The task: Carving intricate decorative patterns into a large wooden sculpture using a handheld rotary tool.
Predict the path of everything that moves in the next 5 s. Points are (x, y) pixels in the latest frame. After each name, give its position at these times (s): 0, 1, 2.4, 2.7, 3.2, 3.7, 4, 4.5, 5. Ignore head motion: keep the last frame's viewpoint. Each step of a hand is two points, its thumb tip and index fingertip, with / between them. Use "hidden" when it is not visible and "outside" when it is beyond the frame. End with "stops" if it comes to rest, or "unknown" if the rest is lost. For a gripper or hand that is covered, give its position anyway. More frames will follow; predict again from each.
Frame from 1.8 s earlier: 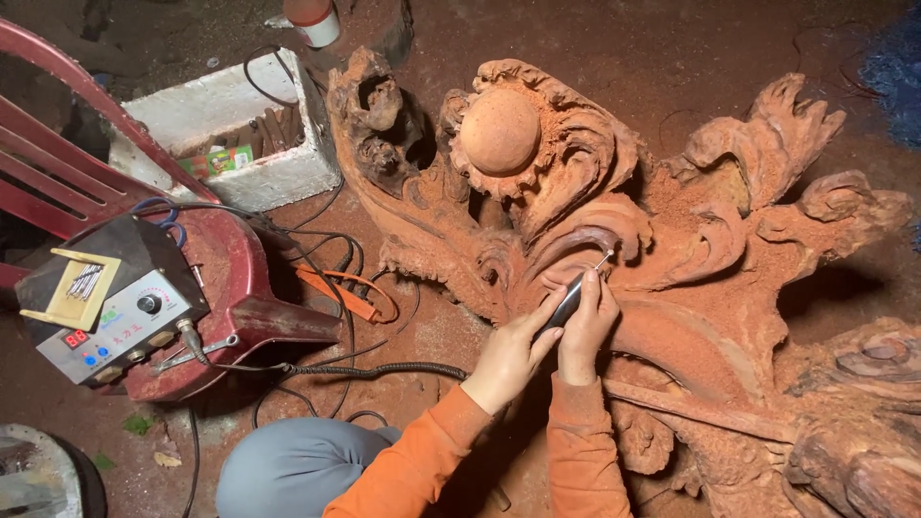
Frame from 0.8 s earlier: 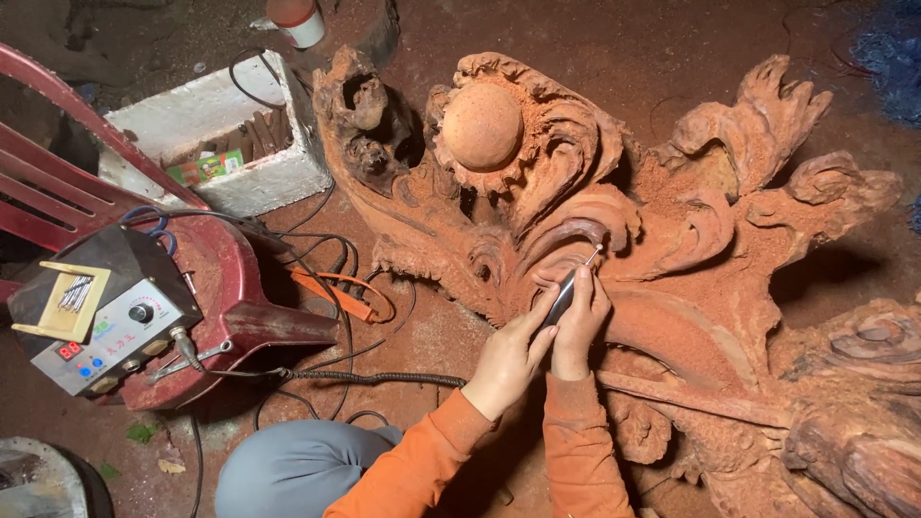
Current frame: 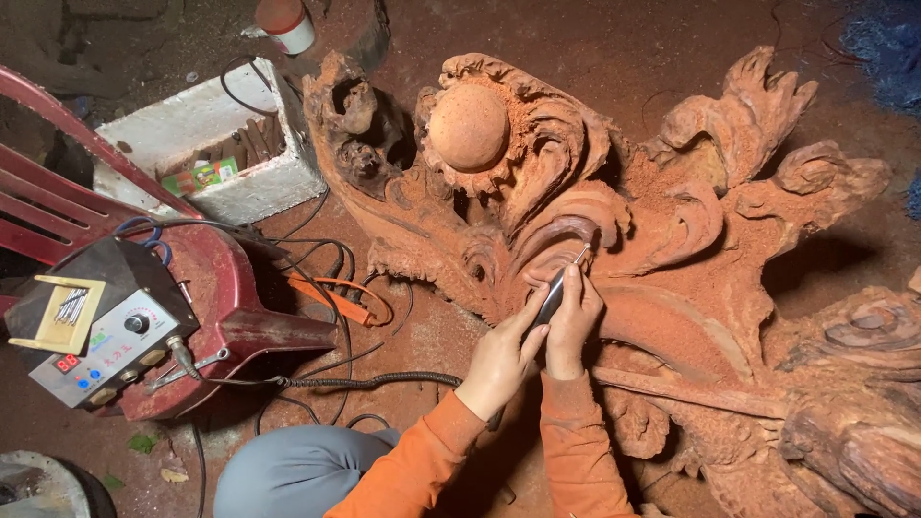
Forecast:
black handheld rotary carving tool: (548, 304) (552, 299) (542, 298) (541, 301) (544, 303) (553, 298) (553, 298) (544, 297) (531, 297)
left hand: (546, 330)/(550, 287) (552, 325)/(553, 280) (542, 322)/(546, 278) (539, 324)/(543, 281) (540, 326)/(543, 283) (551, 324)/(551, 280) (552, 325)/(552, 280) (539, 324)/(543, 281) (525, 319)/(529, 278)

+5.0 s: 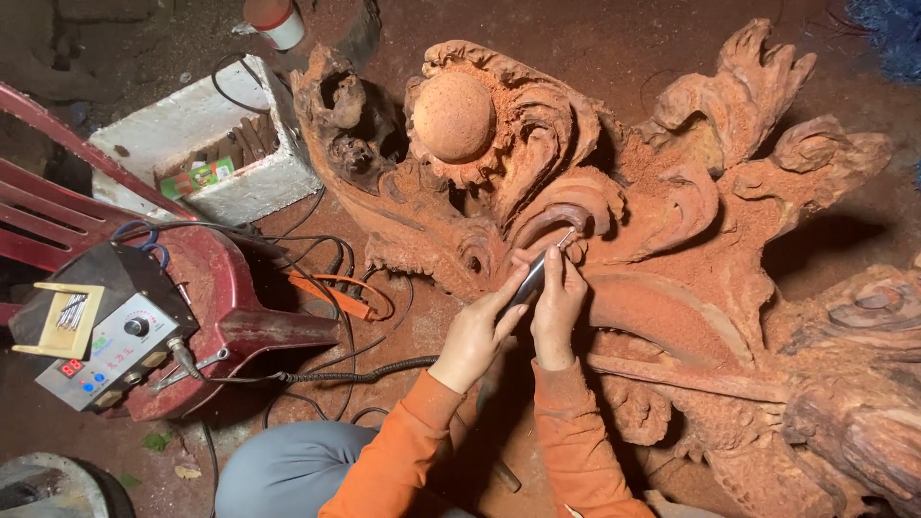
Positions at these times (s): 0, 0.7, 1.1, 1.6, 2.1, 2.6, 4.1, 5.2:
black handheld rotary carving tool: (527, 285) (508, 255) (505, 254) (507, 253) (507, 250) (511, 254) (476, 300) (501, 335)
left hand: (522, 307)/(525, 265) (491, 275)/(507, 241) (487, 275)/(505, 240) (487, 274)/(505, 239) (489, 272)/(505, 237) (493, 277)/(509, 241) (478, 317)/(472, 278) (495, 355)/(490, 323)
right hand: (546, 244)/(524, 258) (534, 229)/(520, 229) (534, 230)/(519, 228) (535, 227)/(518, 226) (537, 225)/(519, 223) (539, 227)/(522, 226) (480, 268)/(490, 290) (491, 304)/(506, 320)

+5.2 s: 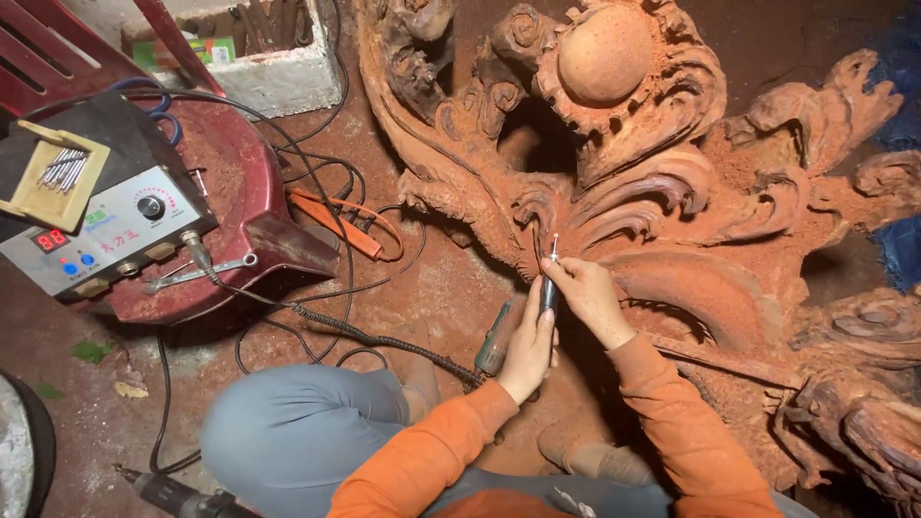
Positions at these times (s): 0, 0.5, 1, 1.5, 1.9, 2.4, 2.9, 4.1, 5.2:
black handheld rotary carving tool: (547, 296) (565, 288) (559, 288) (539, 287) (539, 274) (534, 266) (537, 266) (565, 250) (559, 253)
left hand: (545, 314)/(539, 282) (565, 301)/(559, 270) (563, 299)/(559, 270) (548, 294)/(545, 262) (545, 288)/(548, 253) (540, 279)/(540, 250) (545, 279)/(546, 248) (570, 270)/(573, 231) (562, 274)/(563, 235)
right hand: (540, 264)/(546, 283) (568, 250)/(571, 275) (565, 248)/(569, 276) (548, 252)/(541, 264) (554, 239)/(539, 235) (550, 232)/(538, 233) (552, 233)/(536, 232) (586, 219)/(565, 216) (578, 220)/(554, 219)

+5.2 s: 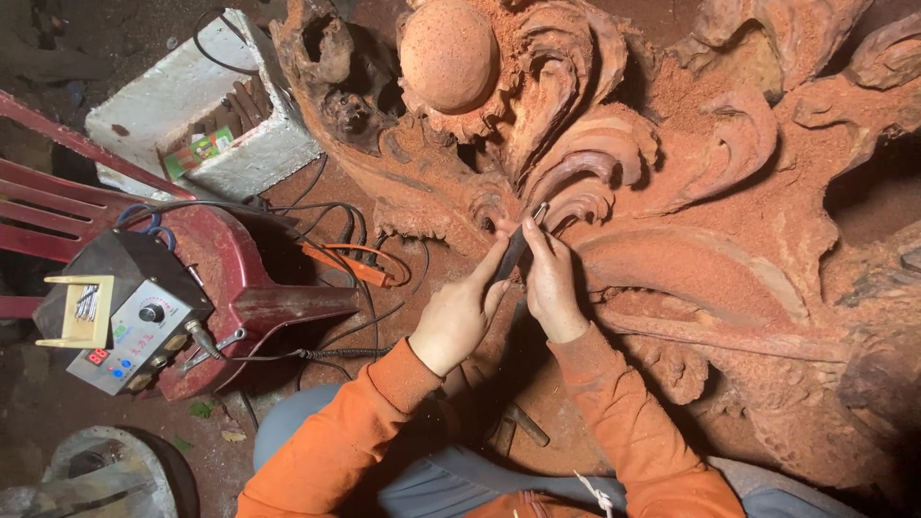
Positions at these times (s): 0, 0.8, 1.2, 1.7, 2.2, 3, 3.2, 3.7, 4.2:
black handheld rotary carving tool: (509, 258) (516, 252) (517, 253) (522, 250) (512, 264) (501, 300) (498, 296) (507, 283) (505, 289)
left hand: (507, 285)/(506, 239) (516, 280)/(514, 235) (515, 280)/(513, 235) (518, 276)/(517, 230) (508, 287)/(507, 245) (500, 321)/(498, 282) (497, 317)/(494, 278) (505, 304)/(503, 265) (502, 312)/(499, 272)
right hand: (526, 215)/(505, 218) (533, 208)/(517, 215) (535, 210)/(514, 213) (536, 205)/(516, 214) (520, 217)/(510, 229) (506, 252)/(504, 272) (503, 249)/(501, 267) (520, 238)/(505, 246) (516, 245)/(504, 255)

